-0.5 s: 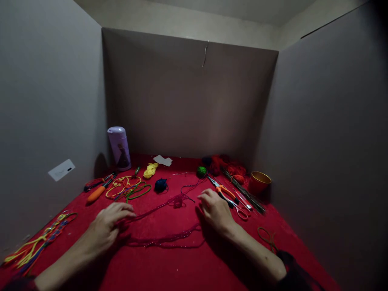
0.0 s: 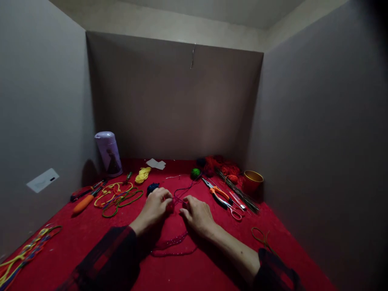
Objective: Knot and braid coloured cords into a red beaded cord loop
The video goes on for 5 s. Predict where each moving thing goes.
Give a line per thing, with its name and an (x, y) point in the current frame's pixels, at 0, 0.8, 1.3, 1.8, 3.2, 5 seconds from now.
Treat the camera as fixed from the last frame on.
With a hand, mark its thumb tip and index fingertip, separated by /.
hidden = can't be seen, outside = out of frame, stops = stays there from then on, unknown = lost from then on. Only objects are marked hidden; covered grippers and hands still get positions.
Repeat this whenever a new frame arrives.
red beaded cord: (172, 240) (168, 241) (162, 244) (178, 212) (169, 243) (180, 179)
left hand: (172, 199)/(172, 202) (143, 180)/(142, 178) (147, 183)/(146, 182) (171, 197)/(170, 200) (142, 182)/(139, 185) (113, 195)/(104, 207)
right hand: (183, 208)/(184, 201) (190, 203)/(191, 208) (216, 190)/(211, 181) (186, 203)/(187, 211) (327, 176)/(321, 180) (276, 154)/(274, 159)

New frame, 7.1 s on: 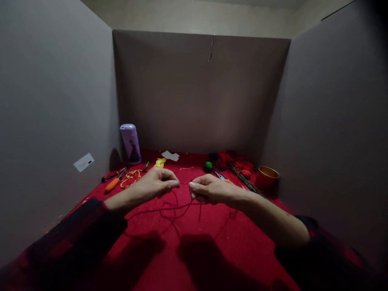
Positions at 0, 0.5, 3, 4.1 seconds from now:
red beaded cord: (173, 209) (175, 208) (186, 212) (201, 208)
green cord: (145, 185) (145, 185) (147, 184) (158, 185)
left hand: (182, 185)/(179, 189) (147, 173)/(141, 178) (142, 184)/(139, 187) (197, 179)/(191, 184)
right hand: (187, 183)/(196, 198) (214, 170)/(218, 182) (218, 166)/(220, 171) (196, 186)/(199, 196)

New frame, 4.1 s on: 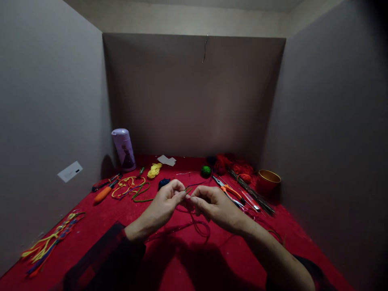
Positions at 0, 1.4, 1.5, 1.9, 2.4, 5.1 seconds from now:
red beaded cord: (195, 223) (183, 224) (182, 224) (188, 223) (184, 222) (185, 212)
green cord: (144, 200) (139, 198) (139, 199) (141, 200) (143, 201) (189, 202)
left hand: (190, 190)/(184, 195) (184, 186)/(178, 196) (185, 188)/(183, 197) (191, 193)/(190, 202) (193, 193)/(189, 204) (127, 214)/(116, 220)
right hand: (190, 197)/(193, 208) (187, 202)/(191, 215) (181, 207)/(181, 209) (193, 190)/(196, 196) (189, 195)/(193, 200) (255, 183)/(256, 182)

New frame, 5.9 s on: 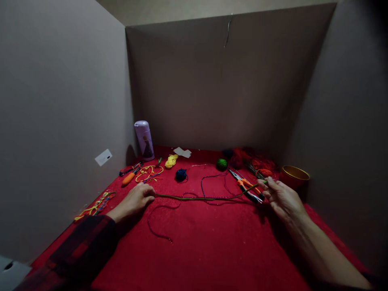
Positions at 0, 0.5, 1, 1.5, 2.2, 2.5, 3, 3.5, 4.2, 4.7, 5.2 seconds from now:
red beaded cord: (197, 198) (197, 194) (196, 187) (194, 186) (193, 202) (197, 204) (165, 204) (233, 196) (207, 204) (243, 157) (220, 130)
green cord: (206, 199) (200, 192) (198, 185) (197, 184) (194, 189) (198, 198) (167, 196) (165, 196) (171, 176) (162, 170) (151, 164)
left hand: (152, 197)/(152, 199) (153, 187)/(148, 190) (147, 185)/(144, 185) (144, 185)/(140, 188) unknown
right hand: (263, 178)/(267, 179) (265, 180)/(269, 181) (265, 179)/(269, 180) (266, 178)/(270, 179) (268, 180)/(271, 179) (261, 176)/(262, 179) (252, 178)/(247, 180) (248, 180)/(244, 186) (301, 161)/(296, 166) (336, 101)/(330, 110) outside

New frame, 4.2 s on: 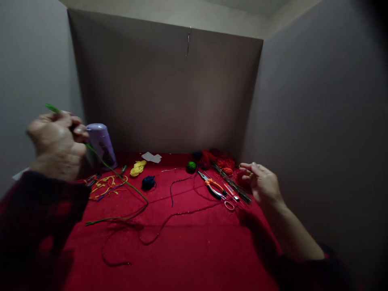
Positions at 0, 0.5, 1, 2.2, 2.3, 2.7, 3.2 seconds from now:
red beaded cord: (170, 216) (206, 161) (180, 137) (154, 206) (156, 205) (163, 201) (165, 226)
green cord: (133, 188) (120, 184) (103, 178) (150, 212) (152, 212) (147, 221) (118, 231)
right hand: (249, 161)/(247, 166) (266, 114)/(262, 121) outside/(208, 9) (156, 179)/(159, 186) (160, 179)/(162, 186) (165, 179)/(166, 186) (189, 161)/(192, 165)

